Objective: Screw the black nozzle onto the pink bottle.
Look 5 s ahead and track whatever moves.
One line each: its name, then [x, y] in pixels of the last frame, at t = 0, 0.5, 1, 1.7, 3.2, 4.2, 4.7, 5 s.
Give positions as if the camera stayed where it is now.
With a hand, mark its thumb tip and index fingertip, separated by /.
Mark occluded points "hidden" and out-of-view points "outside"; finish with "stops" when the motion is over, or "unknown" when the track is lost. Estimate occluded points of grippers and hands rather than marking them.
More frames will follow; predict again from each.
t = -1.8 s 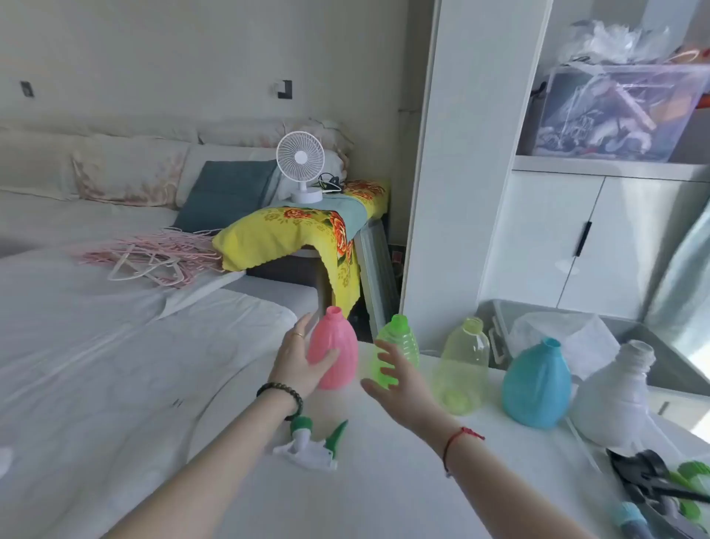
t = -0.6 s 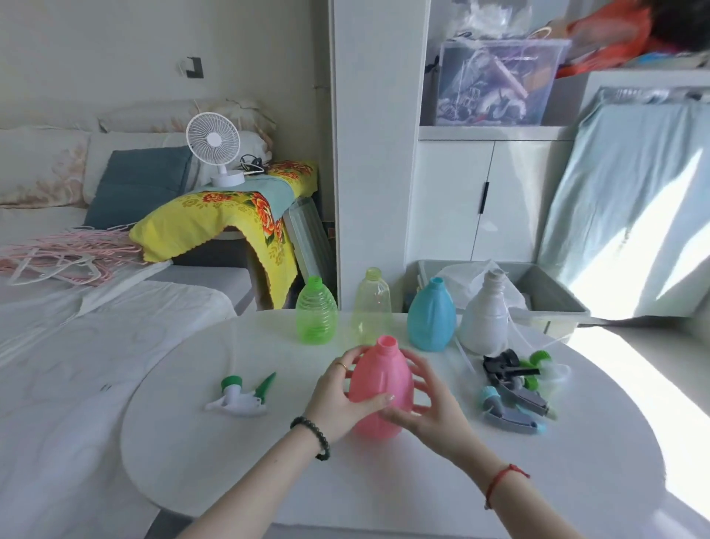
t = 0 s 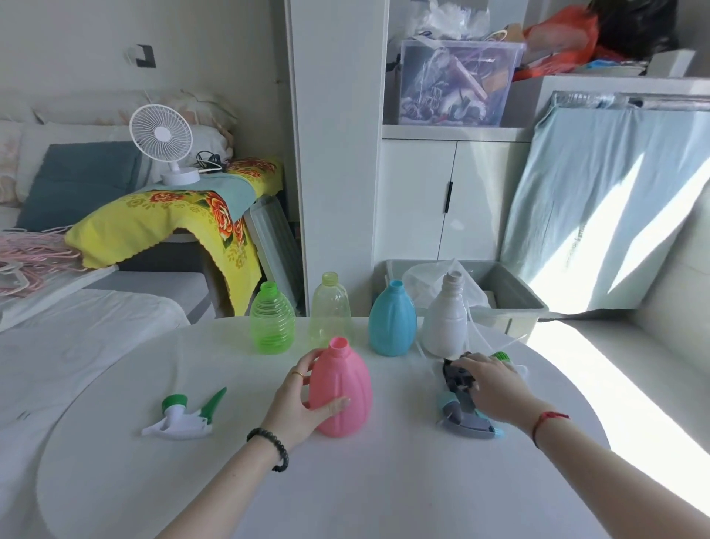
black spray nozzle: [456, 374] [457, 340] [377, 221] [349, 319] [325, 334] [340, 328] stops
left hand: [350, 399]/[327, 349] [352, 397]/[328, 347] [352, 397]/[329, 346] [350, 395]/[328, 347] [351, 396]/[325, 346] [351, 396]/[328, 346] [352, 396]/[322, 348] [316, 380]/[308, 350]
right hand: [474, 383]/[450, 362] [464, 335]/[455, 330] [400, 226]/[401, 223] [365, 330]/[368, 318] [332, 327]/[333, 320] [330, 321]/[337, 310] [347, 324]/[342, 292] [353, 419]/[374, 365]

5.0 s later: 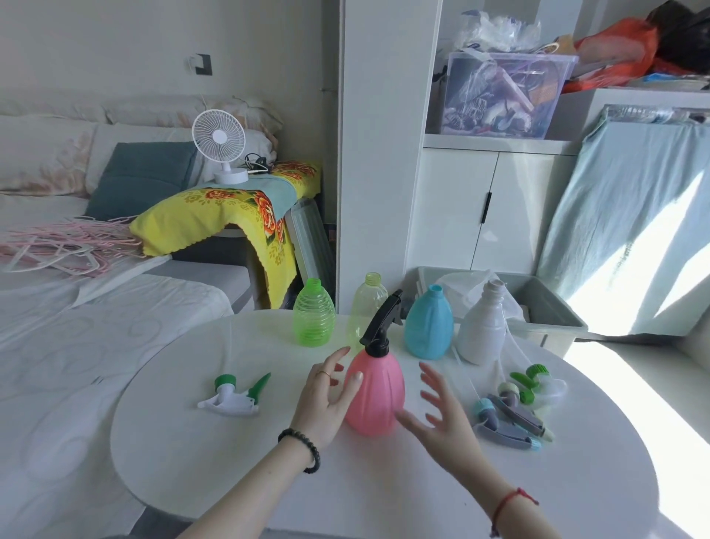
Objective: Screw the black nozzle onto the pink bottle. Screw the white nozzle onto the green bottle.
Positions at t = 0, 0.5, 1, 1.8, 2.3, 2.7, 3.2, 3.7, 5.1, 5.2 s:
pink bottle: [375, 391] [321, 336] [256, 308] [261, 313] stops
black spray nozzle: [380, 322] [326, 270] [260, 256] stops
green ribbed bottle: [314, 315] [314, 315] [314, 315] [313, 307] [321, 297] [375, 385] [383, 387] [389, 381] [339, 383] [335, 383]
white spray nozzle with green trigger: [233, 398] [233, 398] [233, 398] [233, 398] [233, 398] [233, 398] [233, 398] [233, 398] [235, 269] [299, 224]
left hand: [359, 373]/[352, 344] [322, 335]/[306, 299] [256, 303]/[244, 282] [318, 306]/[308, 279] [318, 300]/[309, 266] [376, 386]/[368, 348] [381, 386]/[374, 351] [385, 380]/[380, 347] unknown
right hand: [392, 412]/[414, 364] [315, 358]/[338, 309] [258, 314]/[276, 282] [310, 318]/[329, 283] [317, 312]/[330, 273] [371, 399]/[387, 355] [445, 372]/[445, 343] [505, 414]/[500, 382] [232, 262]/[235, 264] [288, 204]/[289, 218]

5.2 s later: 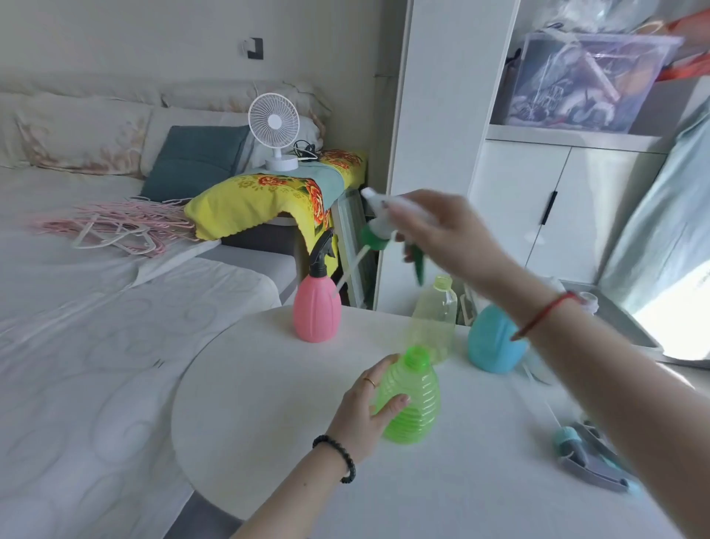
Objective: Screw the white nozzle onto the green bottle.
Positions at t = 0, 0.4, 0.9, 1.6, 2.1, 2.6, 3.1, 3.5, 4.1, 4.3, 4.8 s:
green ribbed bottle: [408, 396] [411, 397] [415, 397] [420, 397] [422, 398] [420, 399] [418, 399] [421, 398] [421, 400] [421, 402] [423, 410]
white spray nozzle with green trigger: [394, 220] [504, 255] [493, 267] [435, 336] [439, 346] [433, 345] [440, 347] [440, 345] [436, 344] [433, 346] [430, 348]
left hand: [411, 395]/[404, 356] [412, 394]/[405, 356] [415, 393]/[407, 354] [421, 390]/[413, 351] [419, 389]/[415, 342] [421, 390]/[424, 346] [422, 390]/[425, 352] [424, 390]/[422, 348] [421, 389]/[422, 346] [428, 400]/[423, 349] [434, 427]/[396, 365]
right hand: [388, 196]/[382, 212] [489, 243]/[487, 259] [475, 255]/[477, 272] [431, 333]/[424, 326] [418, 326]/[437, 337] [422, 358]/[425, 355] [414, 358]/[428, 353] [427, 362]/[427, 354] [417, 362]/[423, 349] [417, 366]/[416, 350] [411, 373]/[440, 359]

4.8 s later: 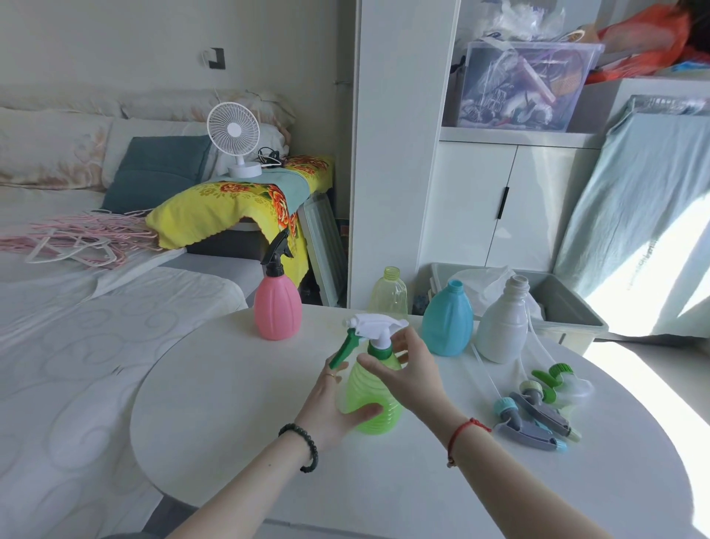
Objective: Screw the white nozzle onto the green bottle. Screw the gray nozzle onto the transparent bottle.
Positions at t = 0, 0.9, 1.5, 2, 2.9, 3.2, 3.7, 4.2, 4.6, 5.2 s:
green ribbed bottle: [374, 392] [321, 296] [328, 302] [341, 311] stops
white spray nozzle with green trigger: [373, 332] [329, 257] [335, 261] stops
transparent yellowish bottle: [388, 297] [388, 297] [388, 297] [389, 305] [413, 383] [410, 384] [409, 384] [405, 384] [404, 383] [401, 379]
gray spray nozzle with pale yellow trigger: [545, 410] [545, 410] [545, 410] [545, 410] [535, 406] [532, 400] [651, 232] [556, 193] [515, 222] [415, 303]
left hand: [381, 406]/[348, 353] [337, 314]/[316, 291] [331, 316]/[306, 294] [377, 336]/[358, 297] [420, 389]/[402, 340] [421, 391]/[401, 342] [422, 389]/[399, 341] [420, 390]/[398, 339] [422, 389]/[400, 340] [417, 384]/[393, 331]
right hand: [356, 357]/[383, 343] [321, 324]/[347, 290] [371, 303]/[378, 279] [382, 321]/[407, 283] [532, 408]/[523, 390] [530, 399]/[522, 385] [662, 200]/[635, 233] [523, 195]/[534, 189] [487, 235]/[491, 222] [410, 314]/[402, 298]

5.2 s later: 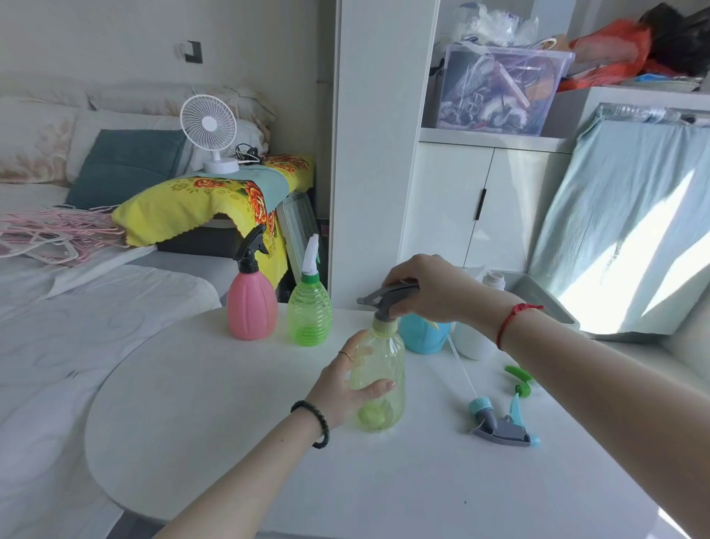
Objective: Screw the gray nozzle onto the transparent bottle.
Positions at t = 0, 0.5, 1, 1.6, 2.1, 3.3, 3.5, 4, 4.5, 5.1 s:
transparent yellowish bottle: [377, 377] [374, 382] [374, 382] [374, 382] [374, 382] [374, 382] [374, 382] [374, 382] [379, 380] [364, 304]
gray spray nozzle with pale yellow trigger: [392, 298] [394, 298] [405, 297] [403, 298] [403, 299] [403, 299] [401, 299] [402, 298] [397, 297] [371, 245]
left hand: [394, 382]/[370, 328] [382, 297]/[388, 285] [384, 296]/[387, 284] [385, 295]/[387, 284] [385, 297]/[388, 284] [385, 302]/[388, 286] [384, 301]/[387, 287] [386, 300]/[388, 289] [379, 335]/[364, 308] [358, 299]/[345, 283]
right hand: [386, 309]/[379, 293] [386, 310]/[383, 294] [387, 339]/[399, 316] [373, 321]/[377, 309] [379, 319]/[369, 314] [372, 325]/[375, 322] [379, 320]/[369, 315] [371, 327]/[373, 315] [355, 379]/[395, 344] [362, 304]/[376, 281]

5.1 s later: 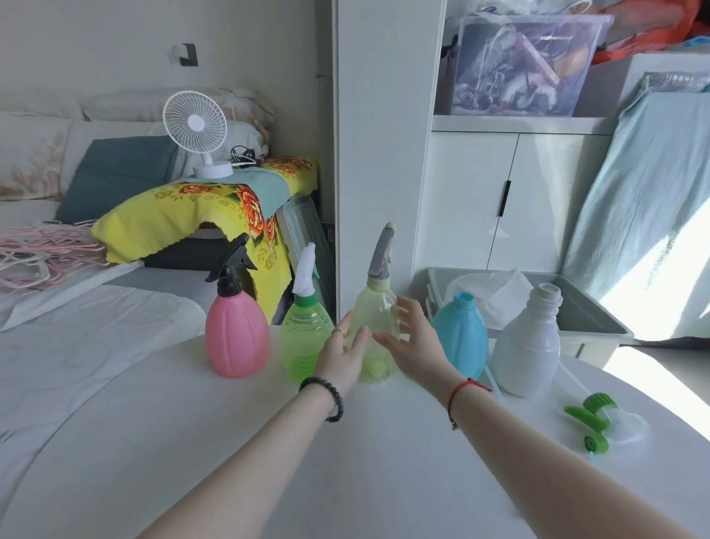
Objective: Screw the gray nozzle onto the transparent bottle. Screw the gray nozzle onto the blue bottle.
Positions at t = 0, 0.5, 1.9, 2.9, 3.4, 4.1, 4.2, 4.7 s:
blue bottle: [459, 338] [459, 338] [372, 446] [375, 443] stops
gray spray nozzle with blue trigger: [578, 510] [578, 510] [551, 500] [442, 319] [379, 348] [396, 371] [393, 370] [371, 351]
left hand: [368, 324]/[351, 303] [363, 351]/[349, 321] [404, 476]/[372, 400] [403, 477]/[370, 395] [402, 480]/[365, 387] [401, 477]/[366, 388] [401, 476]/[369, 390] [403, 476]/[364, 386]
right hand: [372, 330]/[390, 299] [455, 306]/[470, 283] [538, 506]/[524, 445] [402, 315]/[421, 321] [372, 375]/[359, 352] [399, 326]/[339, 329] [409, 339]/[342, 359] [343, 369]/[409, 403]

